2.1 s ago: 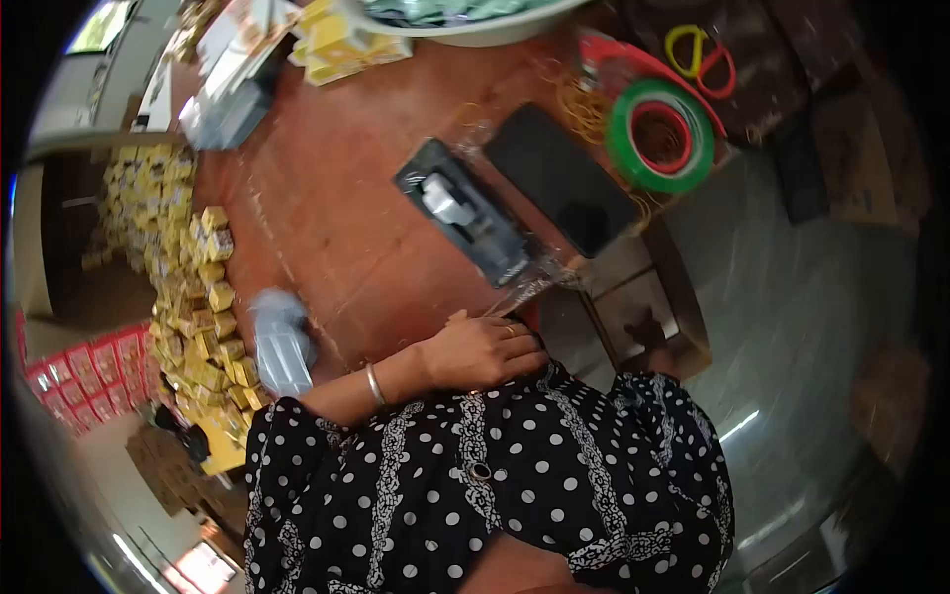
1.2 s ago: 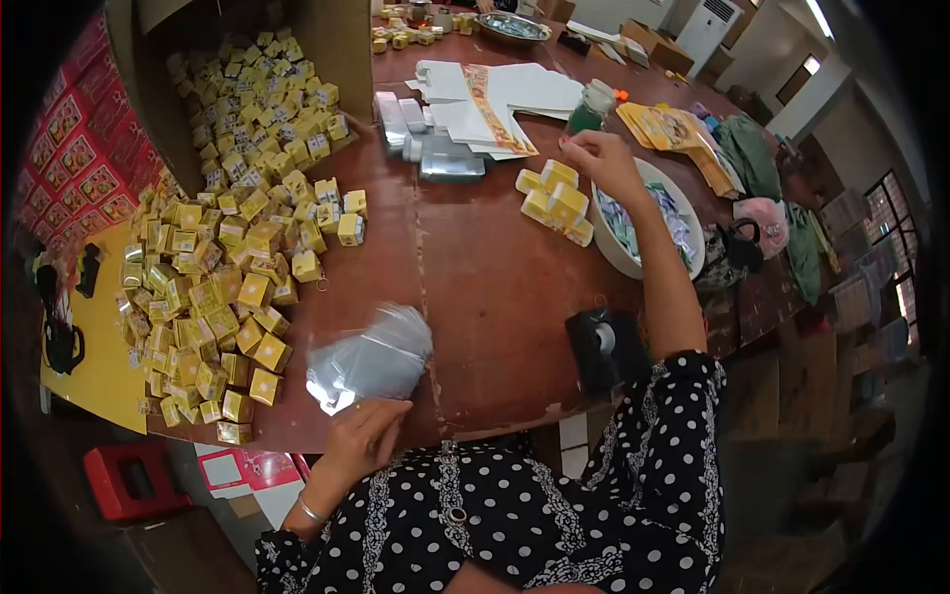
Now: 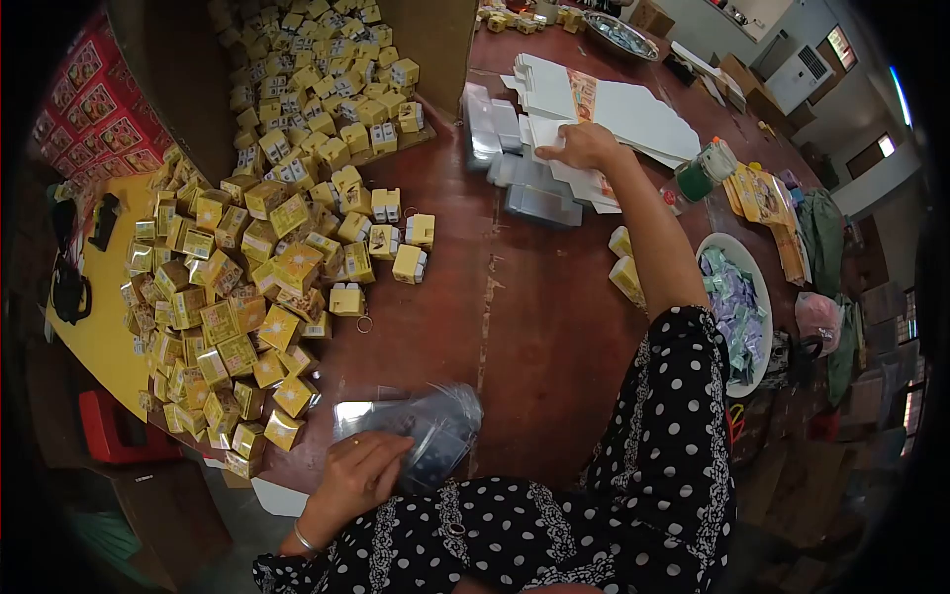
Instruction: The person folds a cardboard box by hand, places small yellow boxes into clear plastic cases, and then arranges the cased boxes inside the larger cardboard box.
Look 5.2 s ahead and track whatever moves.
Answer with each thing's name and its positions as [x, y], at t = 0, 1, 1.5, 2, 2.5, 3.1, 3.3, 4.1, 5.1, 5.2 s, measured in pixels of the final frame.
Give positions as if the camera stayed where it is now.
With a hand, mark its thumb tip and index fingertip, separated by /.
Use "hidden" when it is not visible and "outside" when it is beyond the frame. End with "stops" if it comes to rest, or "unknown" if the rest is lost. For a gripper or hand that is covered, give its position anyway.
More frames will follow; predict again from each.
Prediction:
white and orange cardboard display box: [601, 131] [595, 128] [602, 136] [598, 135] [598, 129] [601, 135] [602, 135] [596, 131] [788, 69] [789, 71]
left hand: [396, 458]/[408, 443] [394, 473]/[398, 458] [401, 465]/[408, 454] [405, 457]/[413, 444] [402, 457]/[411, 442] [403, 456]/[414, 439] [403, 455]/[414, 438] [408, 457]/[419, 442] [416, 475]/[432, 415] [384, 508]/[426, 357]
right hand: [537, 152]/[567, 144] [565, 159]/[572, 145] [557, 161]/[570, 149] [546, 153]/[564, 154] [542, 148]/[550, 138] [570, 165]/[604, 177] [558, 163]/[596, 177] [532, 160]/[555, 172] unknown

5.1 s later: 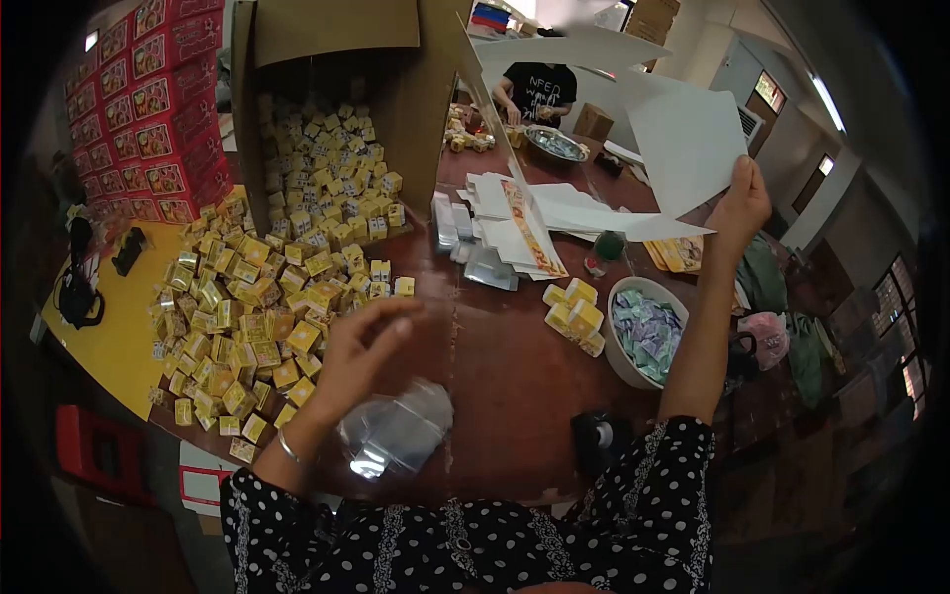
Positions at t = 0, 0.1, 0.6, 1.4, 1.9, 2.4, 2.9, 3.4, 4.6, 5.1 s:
white and orange cardboard display box: [609, 134] [601, 136] [615, 225] [645, 355] [629, 186] [459, 230] [482, 286] [544, 353] [464, 350] [470, 348]
left hand: [412, 331]/[420, 307] [407, 284]/[423, 255] [275, 183]/[302, 145] outside [186, 446]/[324, 133] [315, 158]/[364, 151] [336, 182]/[379, 168] [452, 314]/[476, 311] [434, 319]/[417, 303] [437, 324]/[412, 296]
right hand: [745, 156]/[725, 158] [772, 168]/[748, 161] [801, 218]/[787, 199] [877, 214]/[861, 194] [877, 181]/[858, 161] [597, 147]/[572, 150] [536, 372]/[573, 217] [540, 409]/[550, 364] [478, 406]/[467, 355] [520, 390]/[545, 335]

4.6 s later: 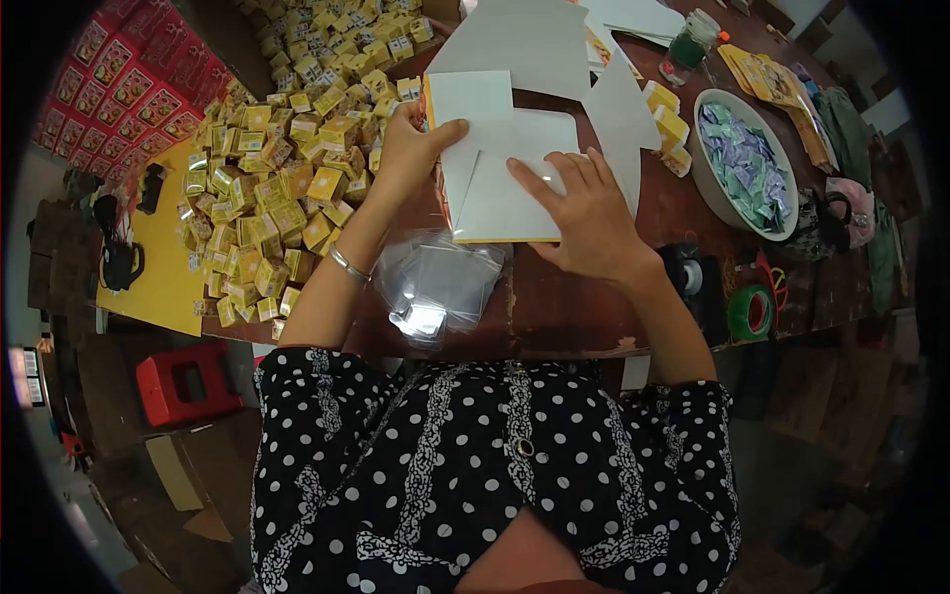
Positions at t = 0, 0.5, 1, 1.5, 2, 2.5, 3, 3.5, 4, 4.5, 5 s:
white and orange cardboard display box: [512, 160] [521, 159] [526, 166] [529, 169] [533, 176] [530, 178] [539, 175] [650, 64] [574, 126] stops
stack of flat clear plastic cases: [441, 285] [441, 285] [441, 285] [441, 285] [441, 285] [441, 285] [441, 285] [441, 285] [441, 285] [424, 260] [414, 255]
left hand: [468, 126]/[446, 111] [470, 131]/[438, 105] [477, 131]/[451, 105] [480, 131]/[457, 107] [493, 136]/[478, 111] [472, 144]/[468, 119] [480, 127]/[476, 99] outside [500, 273]/[515, 220] [454, 328]/[478, 288] [456, 298]/[466, 261]
right hand: [537, 233]/[515, 166] [588, 210]/[619, 126] [554, 128]/[592, 73] [575, 120]/[611, 73] [555, 124]/[525, 75] [534, 165]/[515, 81] [528, 103]/[522, 95] outside [584, 226]/[588, 221] [553, 214]/[552, 196] [375, 34]/[386, 27]

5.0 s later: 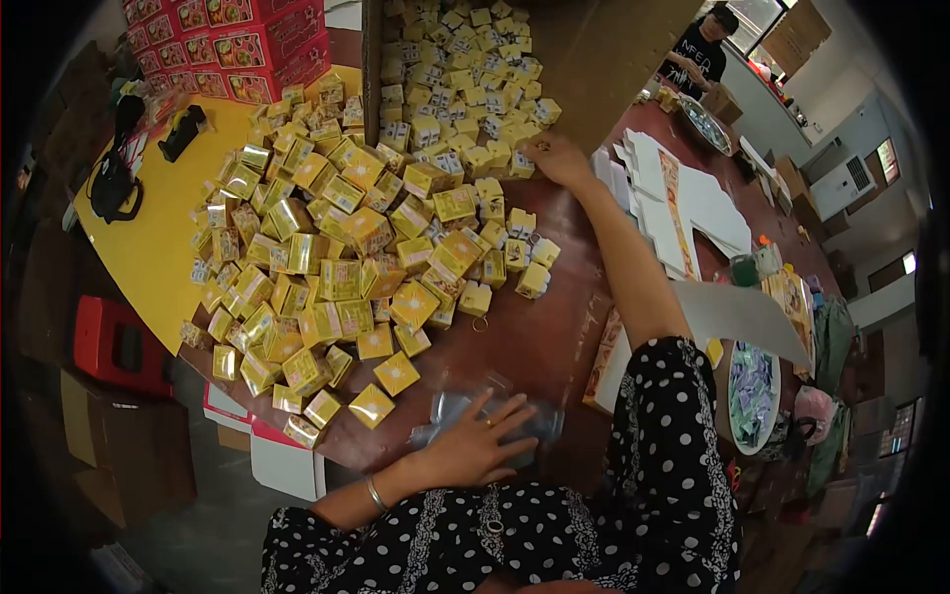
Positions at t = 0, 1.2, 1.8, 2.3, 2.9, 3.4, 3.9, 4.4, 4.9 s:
stack of flat clear plastic cases: [490, 426] [480, 419] [490, 420] [496, 425] [505, 438] [506, 434] [508, 416] [522, 425] [500, 422]
clear plastic case: hidden hidden hidden hidden hidden hidden hidden [530, 448] [549, 488]
bunch of yellow and white keychain cubes: [475, 148] [442, 171] [515, 238] [534, 258] [545, 274] stops
left hand: [510, 471]/[531, 442] [498, 451]/[535, 438] [507, 468]/[531, 440] [512, 472]/[538, 436] [509, 461]/[514, 400] [503, 433]/[510, 391] [520, 420]/[531, 386] [527, 402]/[527, 385] [539, 476]/[554, 476]
right hand: [521, 146]/[528, 140] [382, 135]/[388, 113] [496, 201]/[507, 174] [565, 257]/[566, 227] [536, 474]/[536, 471] [493, 503]/[484, 477] [481, 481]/[475, 449] [555, 484]/[556, 461] [573, 499]/[575, 478]

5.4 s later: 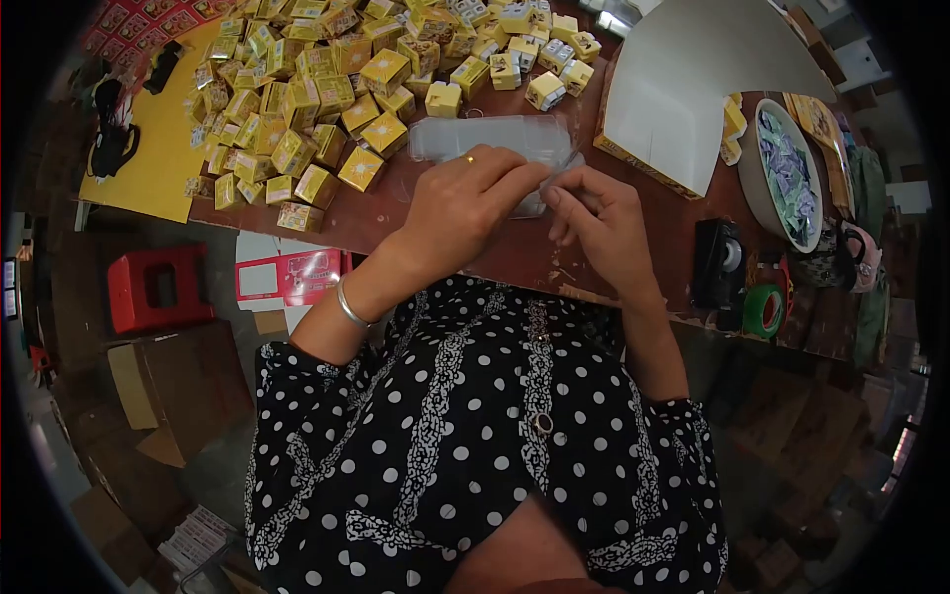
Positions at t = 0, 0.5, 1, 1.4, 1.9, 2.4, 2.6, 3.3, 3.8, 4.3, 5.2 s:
clear plastic case: [531, 187] [523, 194] [506, 206] [510, 257] [424, 282] [454, 257] [480, 258] [522, 265] [519, 258] [526, 268] [549, 266]
small yellow printed box: [384, 134] [384, 134] [384, 134] [384, 134] [364, 164] [571, 177] [606, 213] [599, 219] [617, 192] [561, 246] [557, 255]
left hand: [520, 199]/[536, 164] [515, 251]/[507, 157] [501, 245]/[488, 177] [486, 304]/[480, 227] [426, 327]/[423, 246] [420, 278]/[450, 231] [454, 258]/[474, 223] [525, 291]/[510, 233] [533, 286]/[516, 224] [549, 295]/[537, 230] [559, 282]/[552, 237]
right hand: [554, 192]/[548, 186] [544, 179]/[544, 189] [576, 160]/[566, 179] [529, 114]/[521, 106] [370, 178]/[328, 151] [575, 217]/[561, 153] [603, 246]/[618, 200] [634, 224]/[664, 204] [619, 220]/[643, 179] [588, 271]/[580, 230] [580, 271]/[587, 246]

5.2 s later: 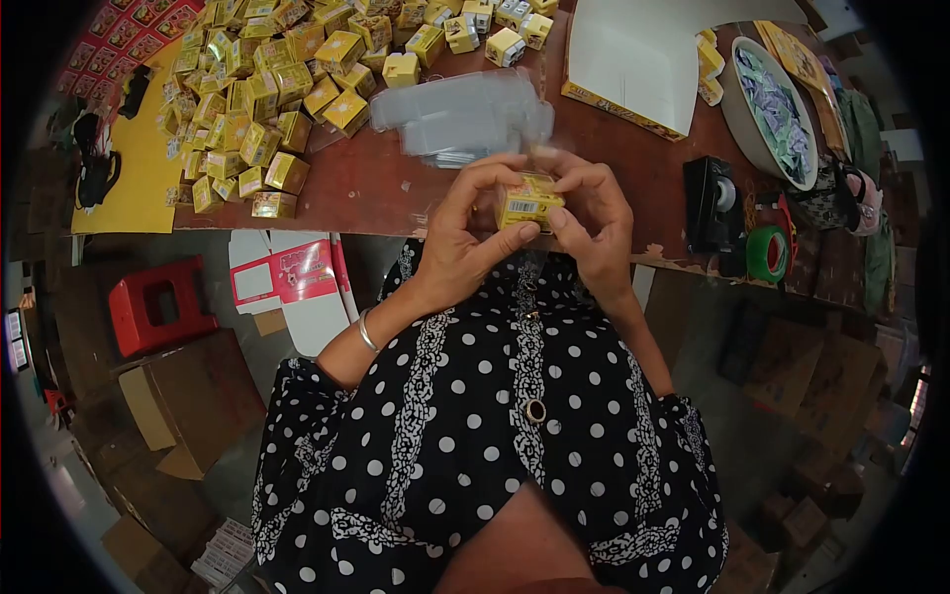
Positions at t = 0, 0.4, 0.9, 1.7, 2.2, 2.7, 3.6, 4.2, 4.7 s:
clear plastic case: [517, 211] [516, 211] [518, 212] [521, 212] [519, 213] [508, 193] [468, 185] [416, 197] [398, 187]
small yellow printed box: [530, 203] [527, 205] [530, 207] [534, 208] [530, 210] [510, 179] [454, 168] [392, 203] [381, 194]
left hand: [530, 227]/[515, 179] [535, 236]/[511, 164] [541, 237]/[520, 164] [541, 234]/[524, 167] [532, 228]/[525, 180] [516, 208]/[502, 168] [481, 204]/[435, 164] [429, 216]/[422, 157] [405, 180]/[400, 139]
right hand: [550, 212]/[555, 184] [545, 217]/[559, 199] [544, 190]/[551, 185] [545, 183]/[554, 186] [545, 194]/[552, 195] [536, 199]/[541, 162] [503, 228]/[511, 143] [498, 31]/[513, 11] [521, 54]/[508, 16]

